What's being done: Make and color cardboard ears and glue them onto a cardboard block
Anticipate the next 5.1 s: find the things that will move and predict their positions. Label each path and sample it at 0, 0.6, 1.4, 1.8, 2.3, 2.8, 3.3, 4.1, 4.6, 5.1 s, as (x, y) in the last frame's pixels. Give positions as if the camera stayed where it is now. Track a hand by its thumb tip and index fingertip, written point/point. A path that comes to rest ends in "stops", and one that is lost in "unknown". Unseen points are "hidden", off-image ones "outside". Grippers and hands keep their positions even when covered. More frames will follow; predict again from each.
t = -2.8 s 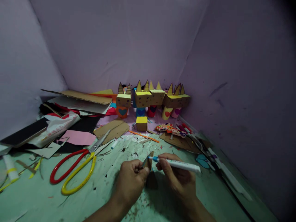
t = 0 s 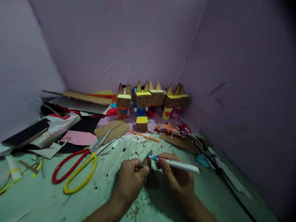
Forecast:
white marker with blue tip: (175, 164) (177, 163) (164, 166) (179, 145) (175, 151) (174, 154) (173, 155) (174, 156) (172, 159) (173, 159)
left hand: (150, 166)/(144, 175) (149, 167)/(144, 175) (148, 165)/(145, 168) (145, 161)/(143, 164) (148, 163)/(145, 165) stops
right hand: (160, 161)/(157, 159) (164, 158)/(161, 157) (151, 165)/(151, 156) (172, 140)/(168, 142) (168, 149)/(162, 151) (165, 151)/(160, 152) (166, 152)/(161, 156) (166, 152)/(160, 155) (163, 157)/(160, 162) (163, 157)/(159, 161)

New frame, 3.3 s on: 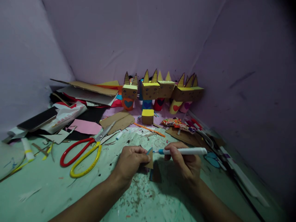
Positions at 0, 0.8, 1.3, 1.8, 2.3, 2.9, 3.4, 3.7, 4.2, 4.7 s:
white marker with blue tip: (181, 151) (182, 152) (179, 155) (180, 155) (180, 155) (183, 155) (180, 156) (174, 161) (181, 153) (178, 158)
right hand: (173, 147)/(166, 151) (173, 148)/(166, 150) (170, 152)/(165, 157) (169, 152)/(164, 155) (171, 152)/(165, 157) (173, 152)/(167, 153) (170, 152)/(165, 157) (166, 159)/(164, 168) (171, 150)/(166, 153) (170, 153)/(166, 163)

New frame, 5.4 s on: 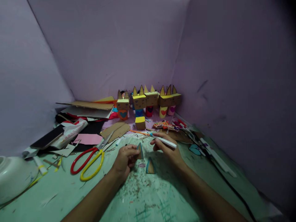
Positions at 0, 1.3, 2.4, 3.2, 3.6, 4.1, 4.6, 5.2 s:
white marker with blue tip: (163, 140) (161, 152) (162, 154) (160, 154) (161, 149) (151, 144) (174, 149) (170, 154)
blue-edged cardboard ear: (140, 152) (142, 167) (142, 167) (142, 167) (143, 166) (141, 154) (143, 158) (145, 160)
left hand: (141, 151)/(138, 152) (142, 163)/(140, 168) (144, 176)/(139, 163) (146, 172)/(142, 162) (144, 168)/(142, 167) (143, 161)/(142, 160) (147, 161)/(146, 161) (149, 163)/(147, 161)
right hand: (155, 140)/(152, 135) (159, 157)/(152, 151) (160, 159)/(152, 152) (158, 159)/(150, 151) (155, 158)/(150, 146) (145, 153)/(143, 142) (168, 145)/(164, 144) (160, 152)/(158, 153)

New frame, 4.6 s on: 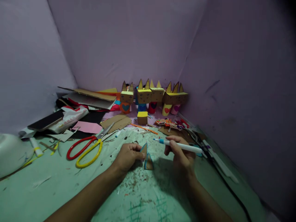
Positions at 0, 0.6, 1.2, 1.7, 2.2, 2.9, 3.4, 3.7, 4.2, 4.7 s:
white marker with blue tip: (178, 146) (173, 151) (171, 153) (170, 157) (171, 153) (175, 151) (167, 155) (172, 151) (172, 151) (174, 149)
right hand: (172, 141)/(168, 140) (162, 147)/(160, 149) (161, 149)/(159, 153) (160, 155)/(160, 161) (161, 150)/(159, 155) (166, 147)/(163, 149) (158, 152)/(156, 153) (163, 147)/(160, 150) (164, 146)/(162, 148) (165, 144)/(163, 146)

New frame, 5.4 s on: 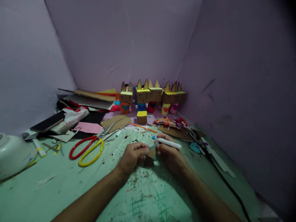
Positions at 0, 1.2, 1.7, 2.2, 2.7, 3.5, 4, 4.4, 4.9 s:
white marker with blue tip: (166, 142) (167, 142) (176, 143) (166, 151) (167, 149) (177, 141) (164, 142) (162, 143) (160, 143)
blue-edged cardboard ear: (152, 153) (149, 148) (147, 146) (148, 146) (148, 145) (147, 146) (149, 145) (150, 147) (147, 149)
left hand: (150, 150)/(151, 151) (153, 152)/(149, 157) (149, 150)/(145, 157) (147, 152)/(146, 157) (149, 152)/(147, 158) (149, 151)/(145, 158) (150, 151)/(145, 157) (150, 153)/(149, 154) (147, 155)/(147, 156)
right hand: (156, 148)/(158, 138) (156, 143)/(159, 136) (172, 137)/(165, 138) (157, 149)/(152, 149) (157, 147)/(154, 146) (169, 135)/(166, 137) (153, 147)/(155, 135) (154, 153)/(154, 139) (152, 150)/(152, 138)

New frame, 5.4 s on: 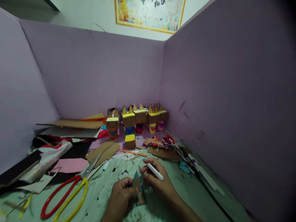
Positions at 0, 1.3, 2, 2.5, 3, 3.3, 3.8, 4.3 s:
white marker with blue tip: (154, 170) (150, 180) (146, 184) (149, 186) (149, 175) (163, 160) (143, 172) (142, 175)
blue-edged cardboard ear: (136, 183) (133, 197) stops
white marker cap: (106, 166) (106, 166) (106, 166) (106, 166) (106, 166) (104, 166) (122, 173) (126, 178)
left hand: (138, 189)/(137, 190) (133, 201)/(128, 209) (131, 199)/(129, 205) (110, 175)/(112, 174) (78, 164)/(79, 170) (99, 166)/(104, 166) (119, 169)/(121, 173) (122, 175)/(126, 176)
right hand: (146, 177)/(145, 164) (153, 185)/(139, 174) (153, 183)/(142, 175) (150, 181)/(143, 181) (152, 178)/(148, 169) (165, 162)/(163, 156) (147, 176)/(142, 172) (148, 182)/(139, 174)

